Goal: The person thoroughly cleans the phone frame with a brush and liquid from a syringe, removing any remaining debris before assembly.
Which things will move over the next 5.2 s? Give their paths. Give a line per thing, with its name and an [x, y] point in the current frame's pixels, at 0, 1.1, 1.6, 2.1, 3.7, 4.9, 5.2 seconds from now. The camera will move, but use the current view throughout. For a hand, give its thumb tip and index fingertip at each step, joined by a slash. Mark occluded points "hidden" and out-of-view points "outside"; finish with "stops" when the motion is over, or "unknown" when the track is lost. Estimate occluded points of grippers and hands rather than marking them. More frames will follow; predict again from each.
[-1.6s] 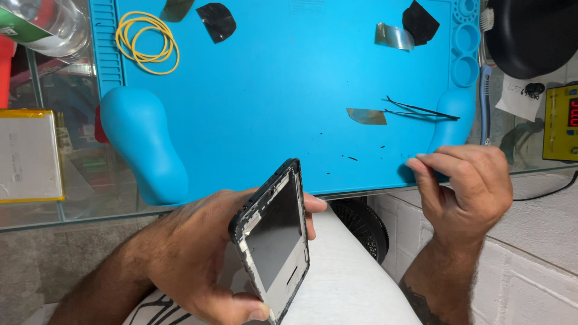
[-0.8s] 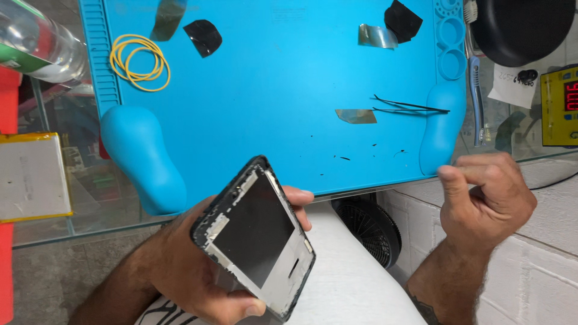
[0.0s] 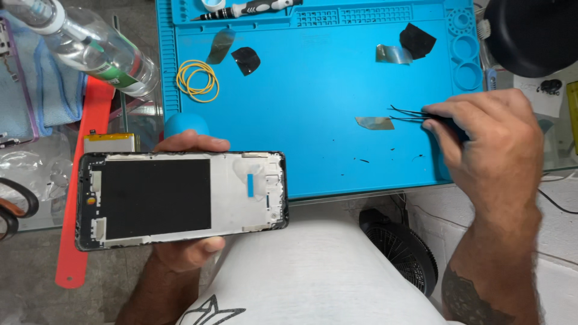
phone frame: [182, 200] [180, 204] [199, 232] [187, 211] [215, 228] [67, 201] [235, 219]
black curved tweezers: [428, 116] [402, 124] [410, 55] [433, 64] [389, 113] stops
shiny translucent film scrap: [375, 123] [381, 123] [385, 50] [376, 34] stops
left hand: [216, 247]/[188, 145] [212, 252]/[202, 168] [232, 284]/[222, 266] outside/[216, 254] [299, 283]/[297, 236] unknown
right hand: [428, 122]/[436, 109] [402, 132]/[387, 124] [412, 71]/[394, 51] [426, 85]/[423, 70] [396, 77]/[416, 33] [400, 70]/[428, 55] [400, 71]/[429, 56]

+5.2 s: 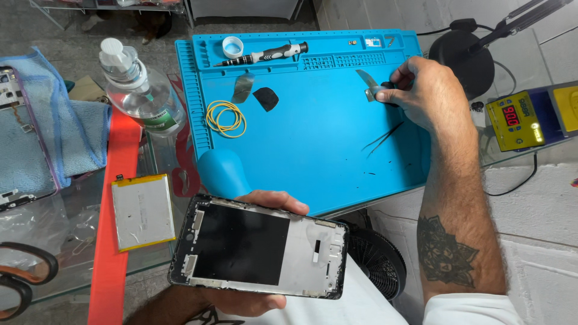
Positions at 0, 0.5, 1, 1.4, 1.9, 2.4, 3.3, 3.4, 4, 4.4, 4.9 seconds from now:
phone frame: [259, 247] [262, 251] [264, 246] [269, 241] [277, 237] [286, 248] outside outside outside outside outside
shiny translucent film scrap: [367, 79] [367, 79] [367, 79] [362, 77] [360, 83] [354, 88] hidden hidden hidden hidden hidden
black and silver film scraps: [380, 91] [384, 93] [383, 88] [375, 83] [371, 83] [375, 89] outside outside outside outside outside
left hand: [284, 310]/[294, 269] [279, 311]/[279, 279] [288, 298]/[298, 239] [298, 284]/[297, 210] [310, 285]/[282, 196] [313, 291]/[302, 205] outside/[241, 295] outside/[207, 323] outside outside outside/[267, 289]
right hand: [378, 103]/[397, 91] [382, 103]/[399, 96] [381, 101]/[386, 83] [368, 96]/[371, 85] [366, 98]/[372, 89] [365, 95]/[373, 88] outside outside outside outside [294, 116]/[263, 81]

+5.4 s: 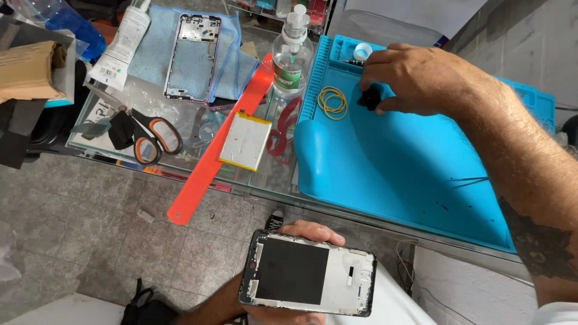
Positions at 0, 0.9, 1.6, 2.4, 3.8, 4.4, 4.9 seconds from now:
phone frame: [308, 274] [320, 262] [322, 264] [296, 263] [253, 272] [350, 294] [407, 176]
black and olive film scraps: [368, 97] [378, 98] [379, 104] [390, 103] [98, 116] [98, 116] hidden
left hand: [322, 321]/[325, 240] [332, 310]/[339, 233] [332, 310]/[340, 235] [305, 311]/[321, 239] [255, 324]/[271, 238] outside/[356, 259] [407, 224]/[387, 122]
right hand: [385, 116]/[364, 90] [383, 121]/[375, 105] [384, 123]/[376, 104] [388, 120]/[386, 113] [136, 105]/[129, 112] outside/[394, 242] [433, 225]/[447, 158]

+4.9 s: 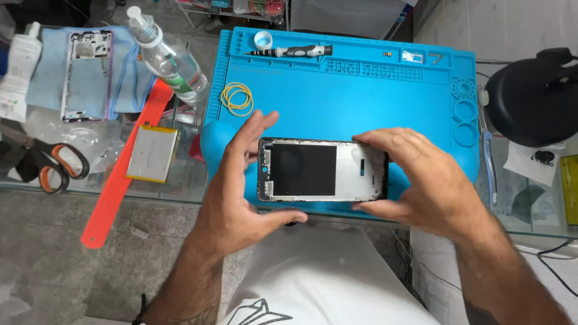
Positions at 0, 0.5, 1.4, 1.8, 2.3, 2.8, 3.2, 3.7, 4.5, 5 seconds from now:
phone frame: [323, 170] [340, 154] [330, 160] [330, 165] [333, 160] [321, 139] [294, 129] [288, 136] [298, 181] [305, 183]
black curved tweezers: [395, 160] [395, 160] [395, 160] hidden hidden hidden [391, 159] [464, 170] [535, 183] [515, 178]
left hand: [309, 225]/[264, 123] [297, 190]/[263, 115] [300, 196]/[280, 126] [300, 202]/[279, 130] [299, 195]/[281, 126] [293, 185]/[263, 125] [270, 189]/[218, 129] [267, 192]/[226, 133] [276, 217]/[249, 158] [281, 224]/[249, 159]
right hand: [357, 217]/[359, 146] [370, 185]/[370, 122] [368, 203]/[365, 130] [367, 214]/[361, 140] [369, 208]/[368, 136] [400, 179]/[405, 123] [395, 168]/[397, 156] [455, 174]/[465, 168] [516, 188]/[530, 189] [485, 185]/[497, 174]

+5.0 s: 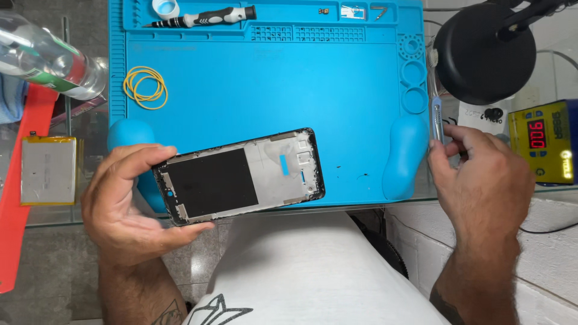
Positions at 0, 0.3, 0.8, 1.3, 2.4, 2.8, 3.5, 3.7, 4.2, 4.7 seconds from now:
phone frame: [240, 176] [223, 166] [212, 156] [212, 155] [214, 152] [214, 151] [220, 151] [218, 142] [233, 150] [250, 151]
blue toothbrush: [437, 113] [462, 132] [424, 126] [401, 198] [352, 183] [331, 159] [347, 166] [360, 175] [384, 181] [467, 215]
left hand: [218, 226]/[166, 159] [203, 225]/[143, 153] [191, 224]/[131, 146] [192, 222]/[130, 146] [194, 214]/[134, 143] [197, 211]/[133, 142] [203, 212]/[139, 142] [204, 201]/[142, 137] [224, 189]/[179, 137] [225, 199]/[191, 135]
right hand: [436, 148]/[448, 135] [469, 174]/[484, 163] [453, 158]/[438, 126] [448, 221]/[415, 196] [402, 190]/[363, 175] [374, 171]/[335, 158] [397, 169]/[353, 168] [406, 169]/[365, 167] [427, 186]/[395, 173] [473, 230]/[476, 210]

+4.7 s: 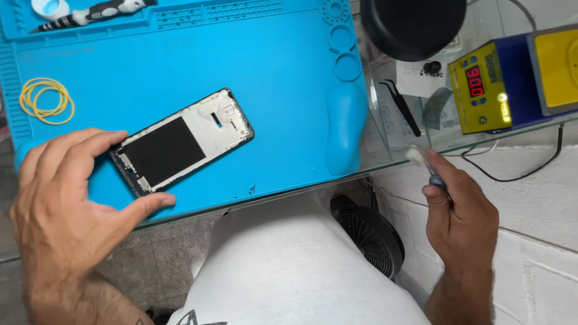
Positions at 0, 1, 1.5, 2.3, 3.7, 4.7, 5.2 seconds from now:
phone frame: [182, 144] [186, 138] [186, 138] [186, 138] [164, 135] [140, 113] [106, 110]
blue toothbrush: [431, 173] [411, 174] [391, 216] [368, 224] [333, 49] hidden hidden
left hand: [173, 201]/[118, 138] [149, 182]/[84, 132] [302, 247]/[280, 202] [349, 234]/[350, 231] [190, 207]/[110, 117] [166, 183]/[103, 78] [43, 159]/[19, 115]
right hand: [438, 188]/[439, 167] [403, 198]/[402, 184] [395, 234]/[366, 233] [384, 236]/[362, 235] [349, 64]/[347, 58] [268, 97]/[275, 82] [299, 87]/[292, 68]

